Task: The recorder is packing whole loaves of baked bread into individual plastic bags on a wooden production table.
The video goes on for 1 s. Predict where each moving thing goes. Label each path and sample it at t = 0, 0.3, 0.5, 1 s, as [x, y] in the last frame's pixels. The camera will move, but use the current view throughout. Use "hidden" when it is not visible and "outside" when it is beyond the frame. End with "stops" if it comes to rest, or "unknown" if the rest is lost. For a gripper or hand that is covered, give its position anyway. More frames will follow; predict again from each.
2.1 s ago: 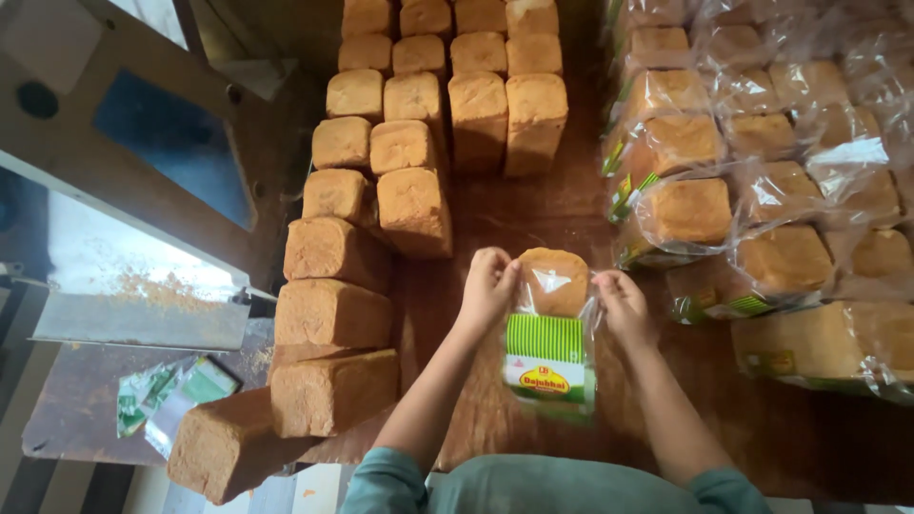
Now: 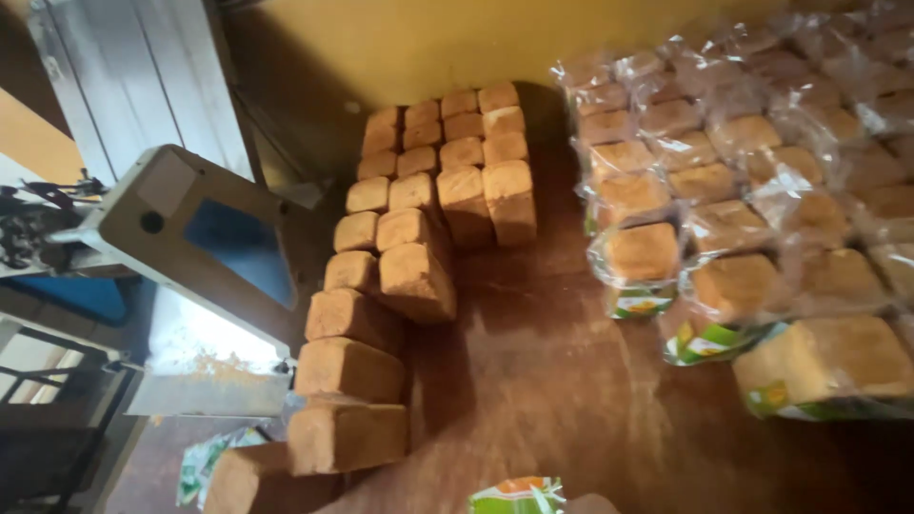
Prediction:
bread loaf in a green-printed plastic bag: hidden [599, 492] [619, 436] [648, 289]

